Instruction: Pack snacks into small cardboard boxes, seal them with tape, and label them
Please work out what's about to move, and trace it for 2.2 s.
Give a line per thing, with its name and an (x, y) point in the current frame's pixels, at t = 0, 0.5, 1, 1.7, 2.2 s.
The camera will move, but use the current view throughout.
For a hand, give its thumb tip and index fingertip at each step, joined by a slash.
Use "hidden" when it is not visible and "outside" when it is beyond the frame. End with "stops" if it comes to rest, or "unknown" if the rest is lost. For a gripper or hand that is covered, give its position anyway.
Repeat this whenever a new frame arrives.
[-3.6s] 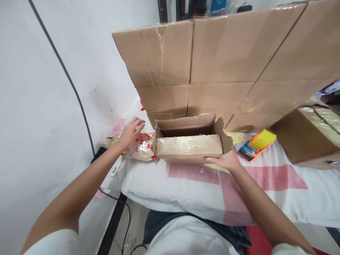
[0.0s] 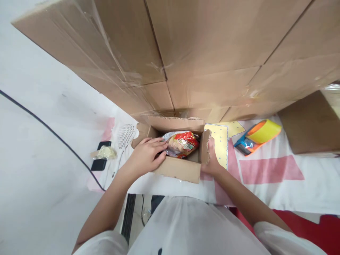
small taped cardboard box: (171, 150) (172, 147) (171, 147) (174, 143) (172, 135)
clear and red snack bag: (180, 144) (184, 143) (171, 144) hidden hidden
left hand: (163, 152)/(169, 147) (182, 152)/(190, 143) (136, 149)/(125, 128) (168, 152)/(167, 138) (178, 146)/(177, 133)
right hand: (189, 161)/(207, 135) (188, 163)/(207, 138) (190, 158)/(190, 142) (194, 158)/(190, 139) unknown

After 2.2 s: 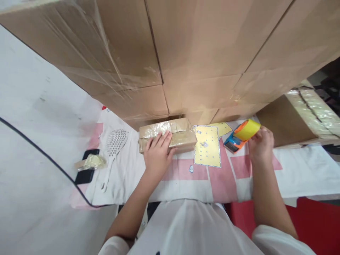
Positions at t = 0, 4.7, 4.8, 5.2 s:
orange and blue tape dispenser with yellow tape: hidden (219, 171) (232, 165) (239, 147)
left hand: (174, 147)/(172, 134) (221, 195)/(218, 198) (218, 185)/(215, 186) (209, 168)/(206, 165)

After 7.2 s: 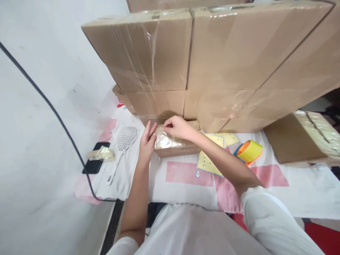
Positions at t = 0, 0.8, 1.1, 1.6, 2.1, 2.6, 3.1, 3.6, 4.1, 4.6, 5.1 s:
small taped cardboard box: (178, 140) (176, 140) (177, 139) (177, 139) (176, 138) (161, 141) stops
small blue and white label sticker: (198, 174) (198, 174) (198, 174) (198, 174) (198, 174) (198, 174) (198, 174) (198, 174) (198, 174) (197, 168) (186, 144)
left hand: (157, 133)/(150, 121) (152, 131)/(150, 122) (163, 141)/(150, 124) (160, 143)/(163, 141) (166, 152)/(161, 137) (146, 157)/(145, 144) (144, 159)/(144, 147) (174, 173)/(175, 170) (198, 174)/(197, 168) (196, 168)/(192, 166) (147, 153)/(140, 156)
right hand: (163, 129)/(165, 133) (161, 130)/(162, 134) (162, 131)/(164, 135) (159, 131)/(165, 124) (219, 128)/(222, 136) (207, 140)/(204, 137) (196, 134)/(192, 135) (199, 147)/(199, 145) (207, 152)/(203, 149) (201, 167)/(198, 167) (188, 142)/(188, 145)

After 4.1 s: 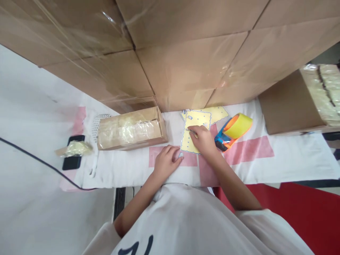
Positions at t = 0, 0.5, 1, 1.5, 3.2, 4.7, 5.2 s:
small taped cardboard box: (132, 130) (132, 130) (132, 130) (132, 129) outside hidden hidden
small blue and white label sticker: (181, 155) (180, 151) (166, 127) (164, 130) hidden hidden hidden
left hand: (182, 157)/(180, 151) (178, 152)/(174, 151) (108, 149)/(96, 154) (118, 134)/(101, 133) (134, 140)/(134, 137) (99, 116)/(92, 111) (70, 79)/(57, 69)
right hand: (192, 132)/(187, 130) (182, 151)/(179, 151) (164, 126)/(168, 128) (166, 134)/(160, 131) outside unknown

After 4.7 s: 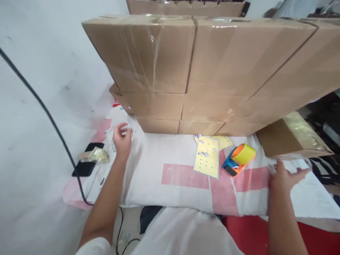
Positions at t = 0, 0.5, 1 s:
left hand: (131, 128)/(127, 124) (117, 98)/(111, 91) (118, 106)/(115, 107)

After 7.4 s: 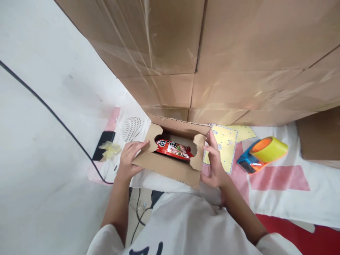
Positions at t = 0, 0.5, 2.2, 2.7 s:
orange and blue tape dispenser with yellow tape: (262, 154) (262, 154) (243, 159) (231, 155)
small cardboard box with notched flaps: (173, 150) (175, 144) (171, 131) (170, 132)
left hand: (150, 162)/(147, 142) (151, 146)/(146, 134) (179, 150)/(180, 142) (123, 157)/(130, 153)
right hand: (196, 171)/(202, 147) (195, 153)/(204, 129) (269, 155)/(245, 162) (254, 152)/(236, 160)

